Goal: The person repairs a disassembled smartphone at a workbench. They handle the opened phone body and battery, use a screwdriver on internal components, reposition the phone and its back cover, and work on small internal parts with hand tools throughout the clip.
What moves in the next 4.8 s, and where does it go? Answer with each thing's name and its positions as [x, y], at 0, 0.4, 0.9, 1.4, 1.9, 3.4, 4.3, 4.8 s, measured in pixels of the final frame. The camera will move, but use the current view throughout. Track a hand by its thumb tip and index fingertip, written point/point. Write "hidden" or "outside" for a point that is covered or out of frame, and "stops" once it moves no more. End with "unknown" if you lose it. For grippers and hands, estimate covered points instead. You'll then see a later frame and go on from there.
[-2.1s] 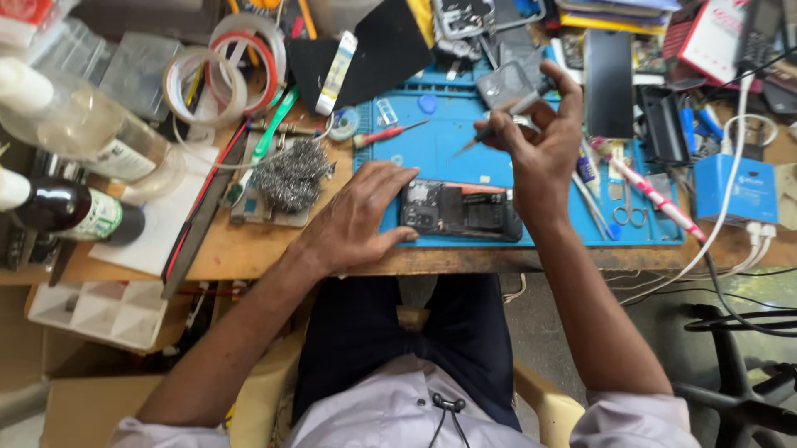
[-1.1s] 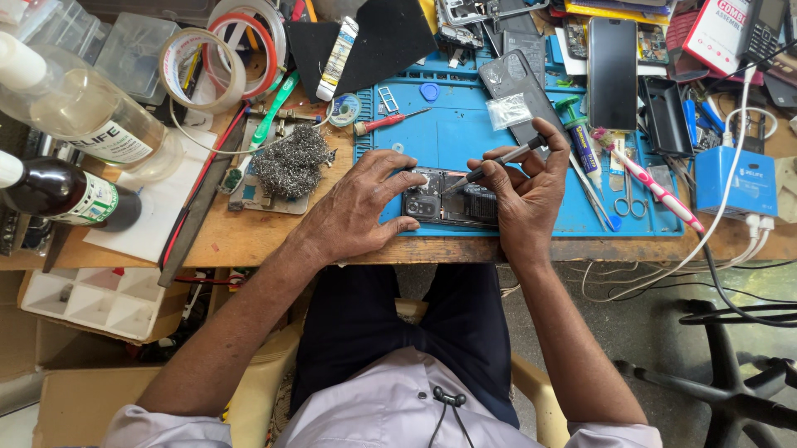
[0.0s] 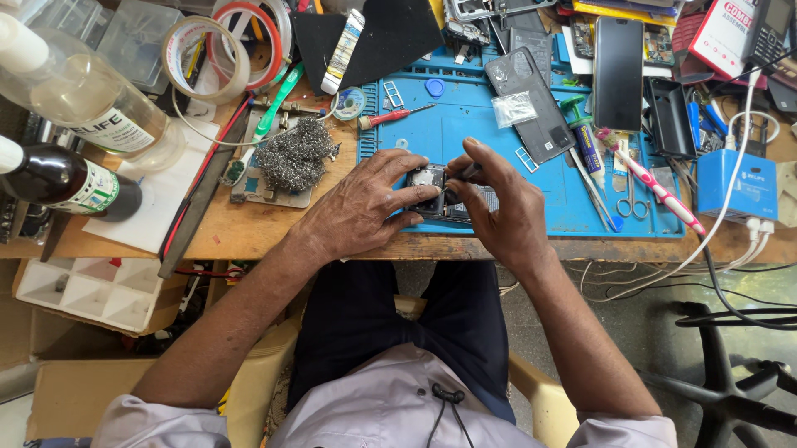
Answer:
dark gray precision screwdriver: [466, 173] [471, 153] [465, 162] [472, 158] [468, 159] [504, 123] [496, 130] [476, 145]
left hand: [419, 224]/[437, 193] [417, 224]/[429, 178] [418, 224]/[423, 165] [417, 222]/[421, 164] [418, 224]/[433, 198] [423, 216]/[429, 178] [426, 222]/[431, 179] [424, 226]/[422, 164]
right hand: [453, 185]/[471, 140] [453, 167]/[462, 119] [450, 172]/[452, 126] [450, 169]/[462, 114] [445, 173]/[455, 119] [492, 112]/[542, 62] [480, 125]/[525, 79] [459, 149]/[481, 100]

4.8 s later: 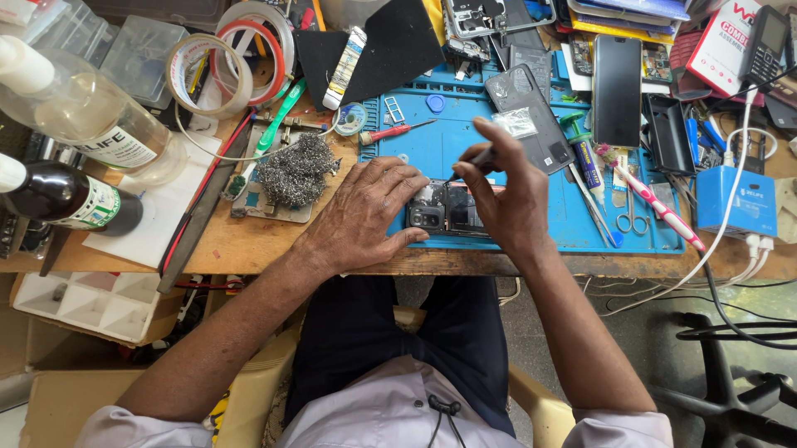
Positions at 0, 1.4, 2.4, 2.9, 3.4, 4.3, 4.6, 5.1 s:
dark gray precision screwdriver: [477, 162] [474, 158] [521, 95] [527, 97] [489, 166] [475, 187] stops
left hand: [425, 241]/[423, 180] [415, 238]/[412, 163] [415, 239]/[411, 162] [417, 241]/[413, 164] [418, 233]/[422, 186] [412, 207]/[413, 182] [417, 219]/[413, 176] [415, 205]/[412, 175]
right hand: [459, 165]/[481, 118] [448, 164]/[461, 113] [511, 90]/[551, 39] [514, 90]/[564, 39] [479, 158]/[519, 113] [463, 184]/[503, 141] [466, 187]/[507, 145] [459, 186]/[498, 143]

